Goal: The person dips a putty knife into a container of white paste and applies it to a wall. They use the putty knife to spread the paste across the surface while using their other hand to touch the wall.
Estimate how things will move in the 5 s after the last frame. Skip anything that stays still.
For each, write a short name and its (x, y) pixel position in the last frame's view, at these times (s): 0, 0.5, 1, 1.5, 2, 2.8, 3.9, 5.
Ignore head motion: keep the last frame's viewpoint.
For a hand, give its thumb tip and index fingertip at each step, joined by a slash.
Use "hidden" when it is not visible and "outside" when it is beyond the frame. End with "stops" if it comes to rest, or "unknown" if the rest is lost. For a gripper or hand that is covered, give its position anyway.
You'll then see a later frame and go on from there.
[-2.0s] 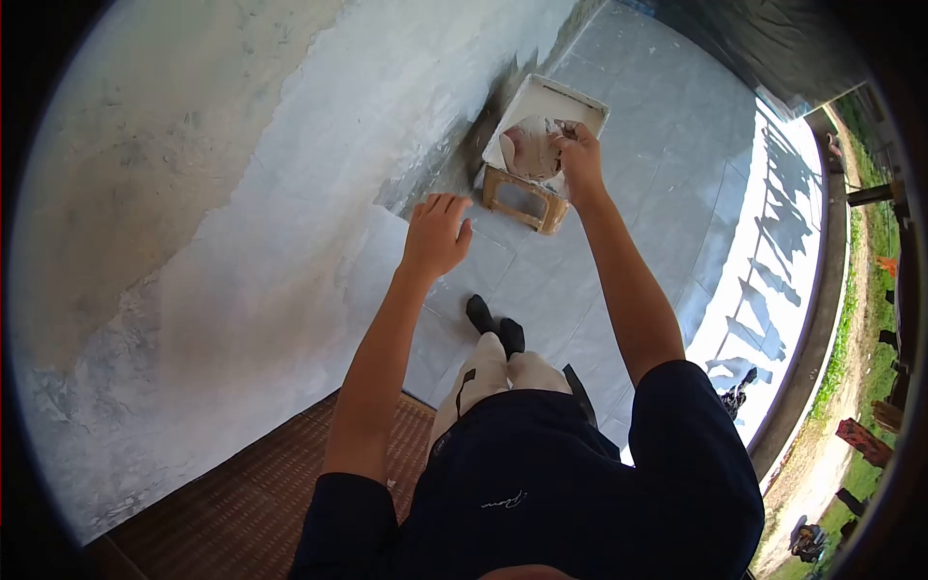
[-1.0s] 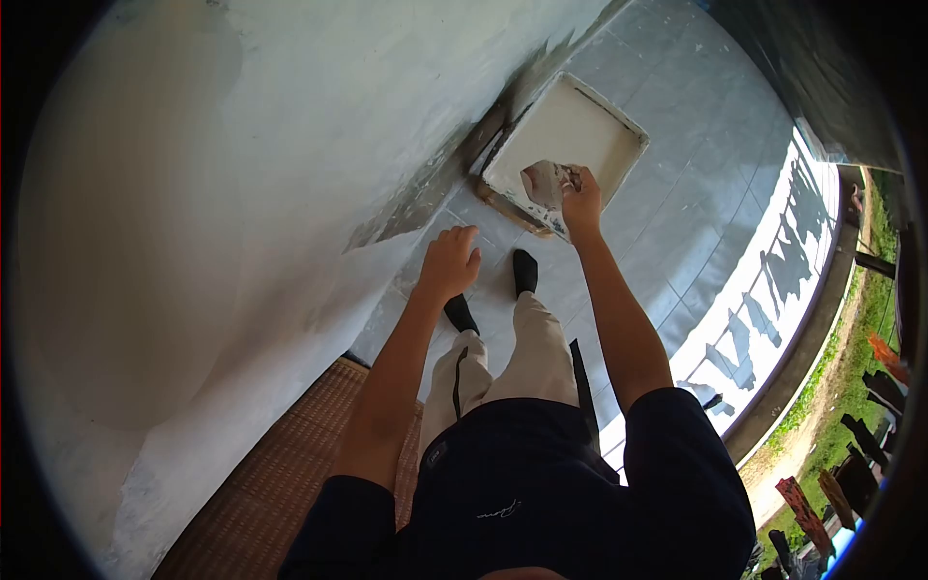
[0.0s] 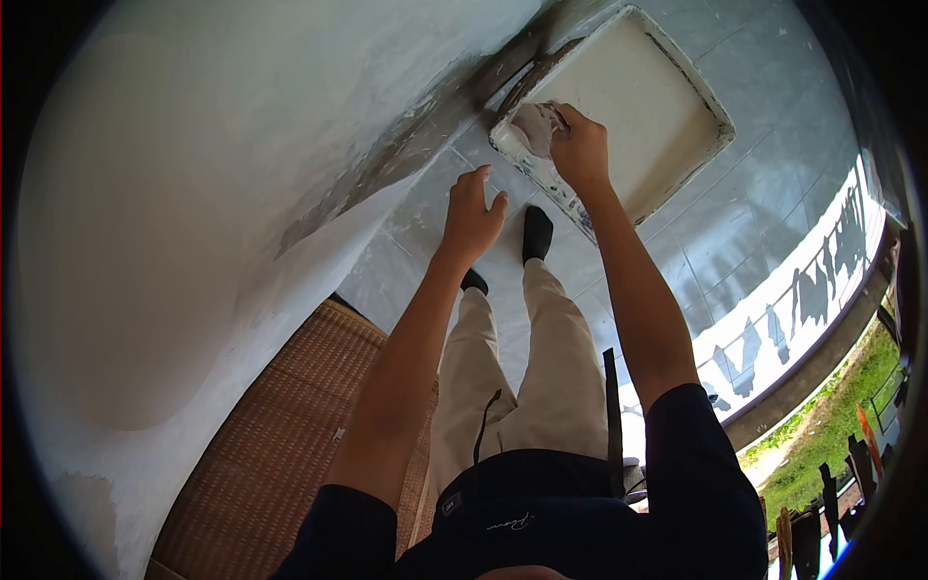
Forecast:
paste-covered putty knife: (538, 128) (533, 126) (531, 128) (524, 127) (522, 131) (543, 134) (542, 150) (450, 265)
left hand: (501, 196)/(488, 167) (506, 176)/(485, 150) (493, 171)/(496, 153) (485, 173)/(490, 157) (481, 151)/(491, 144) (464, 155)/(491, 154) (464, 161)/(490, 159) (289, 275)/(350, 232)
right hand: (560, 127)/(552, 106) (556, 123)/(545, 100) (555, 124)/(542, 101) (542, 130)/(530, 108) (544, 126)/(531, 104) (562, 131)/(556, 111) (558, 141)/(553, 121) (499, 298)/(470, 227)

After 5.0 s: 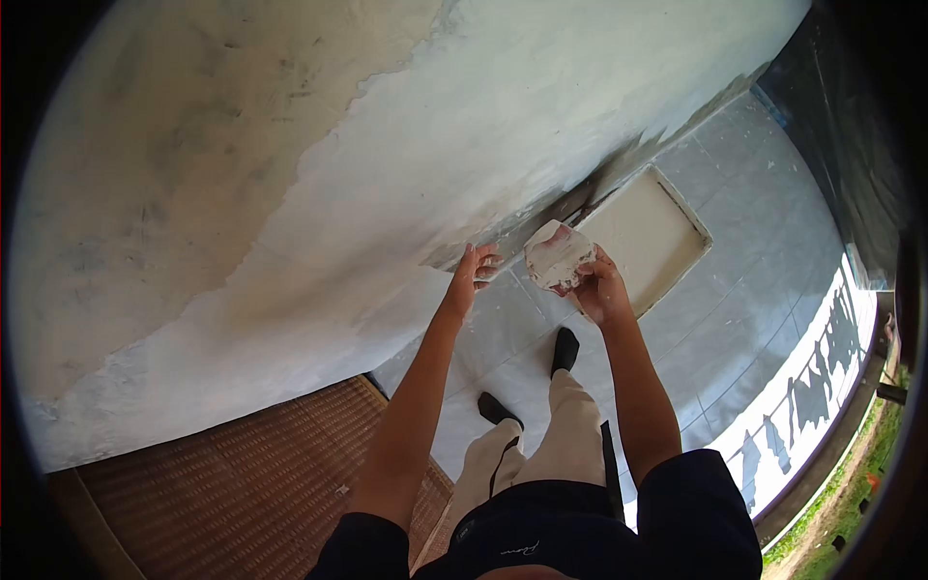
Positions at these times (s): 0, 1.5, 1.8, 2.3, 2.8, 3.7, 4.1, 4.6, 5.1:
paste-covered putty knife: (558, 257) (245, 347) (206, 364) (113, 395) (102, 340) (96, 383) (74, 375) (75, 341) (84, 319)
left hand: (469, 243)/(497, 246) (190, 373)/(204, 341) (156, 382)/(166, 350) (68, 397)/(49, 387) (58, 389)/(39, 391) unknown
right hand: (581, 272)/(569, 242) (260, 377)/(249, 367) (225, 391)/(220, 388) (136, 415)/(143, 429) (116, 365)/(114, 366) (100, 380)/(88, 378) (71, 369)/(67, 365) (75, 337)/(68, 321) (78, 320)/(79, 304)

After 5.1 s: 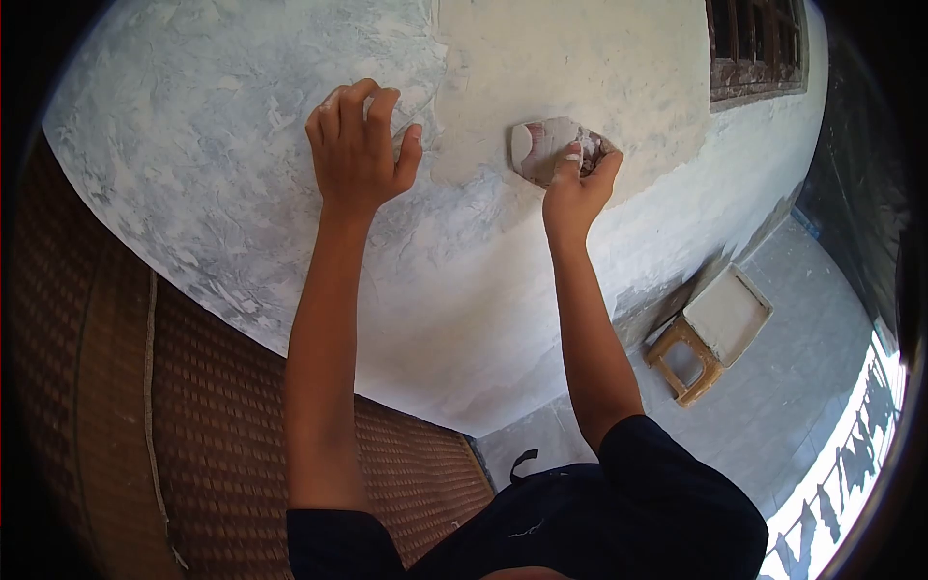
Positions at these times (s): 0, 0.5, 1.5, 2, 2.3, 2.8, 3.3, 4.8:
paste-covered putty knife: (552, 152) (485, 158) (572, 145) (537, 145) (580, 135) (477, 152) (531, 170) (567, 163)
right hand: (571, 146)/(581, 142) (512, 152)/(523, 138) (587, 139)/(596, 132) (560, 137)/(568, 130) (593, 126)/(602, 120) (498, 149)/(506, 133) (537, 163)/(547, 162) (582, 162)/(591, 161)

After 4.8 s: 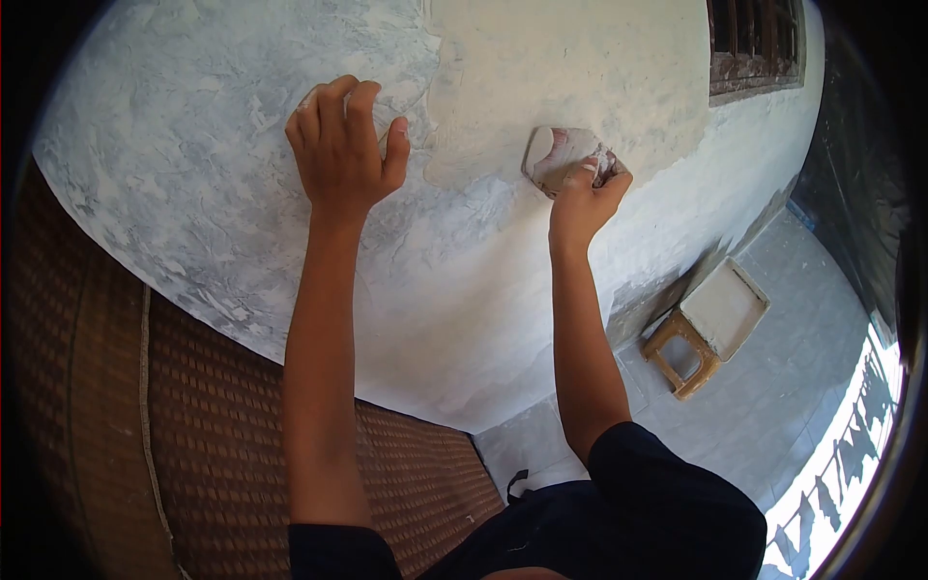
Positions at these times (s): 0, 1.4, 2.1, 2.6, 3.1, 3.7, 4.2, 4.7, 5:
paste-covered putty knife: (566, 159) (654, 227) (744, 294) (737, 311) (721, 302) (698, 300) (689, 303) stops
right hand: (582, 159)/(590, 158) (673, 227)/(673, 224) (756, 295)/(755, 293) (747, 315)/(749, 310) (731, 302)/(731, 299) (706, 301)/(703, 295) (697, 303)/(694, 296) stops

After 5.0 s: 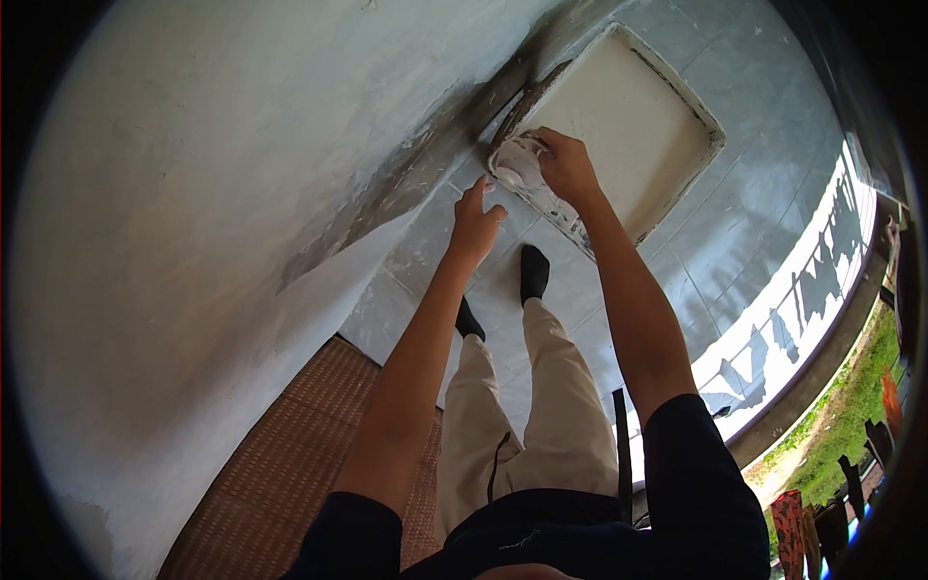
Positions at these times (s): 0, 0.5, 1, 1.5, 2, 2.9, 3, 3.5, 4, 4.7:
paste-covered putty knife: (519, 161) (564, 175) (560, 176) (547, 174) (547, 179) (525, 179) (520, 182) (491, 272) (341, 395) (184, 553)
left hand: (500, 214)/(484, 178) (506, 219)/(492, 187) (519, 221)/(504, 188) (513, 221)/(502, 188) (500, 222)/(492, 191) (476, 226)/(469, 192) (470, 227)/(463, 192) (398, 268)/(407, 216) (274, 345)/(306, 306) (171, 500)/(170, 460)
right hand: (545, 153)/(529, 134) (586, 169)/(580, 150) (580, 169)/(572, 148) (567, 163)/(560, 146) (571, 166)/(570, 152) (552, 180)/(551, 178) (547, 185)/(545, 178) (514, 307)/(517, 258) (387, 433)/(363, 369) (219, 564)/(185, 549)

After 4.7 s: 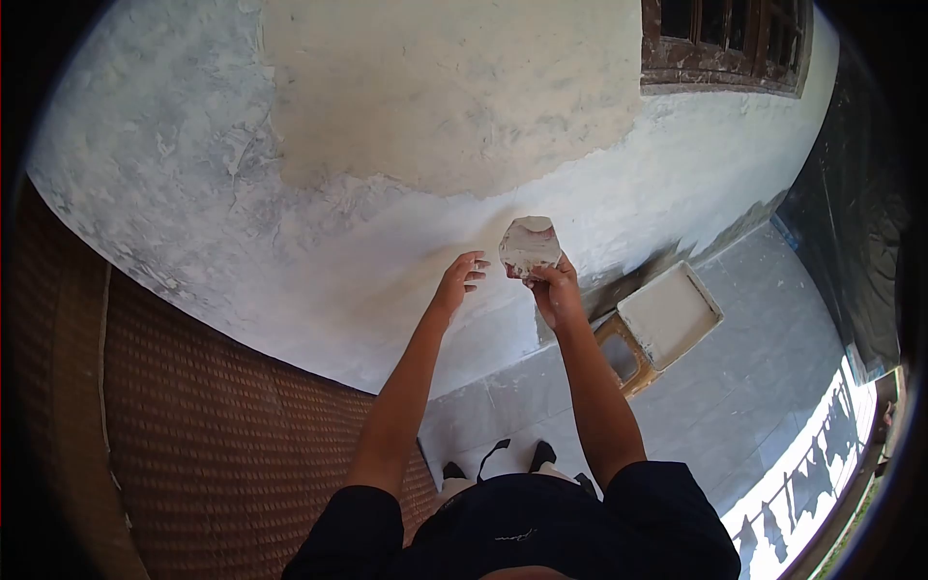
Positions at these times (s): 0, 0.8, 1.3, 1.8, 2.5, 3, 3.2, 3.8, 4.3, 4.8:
paste-covered putty knife: (531, 246) (355, 237) (339, 204) (340, 244) (356, 198) (373, 180) (370, 185) (409, 185) (352, 189) (430, 189)
left hand: (470, 257)/(484, 254) (253, 208)/(248, 184) (262, 188)/(245, 158) (267, 189)/(251, 158) (272, 157)/(254, 131) stops
right hand: (534, 268)/(534, 247) (345, 267)/(353, 273) (316, 230)/(317, 226) (331, 275)/(329, 269) (375, 198)/(379, 178) (390, 178)/(395, 163) (387, 182)/(397, 167) (418, 184)/(432, 174) (373, 186)/(381, 169) (444, 191)/(462, 182)

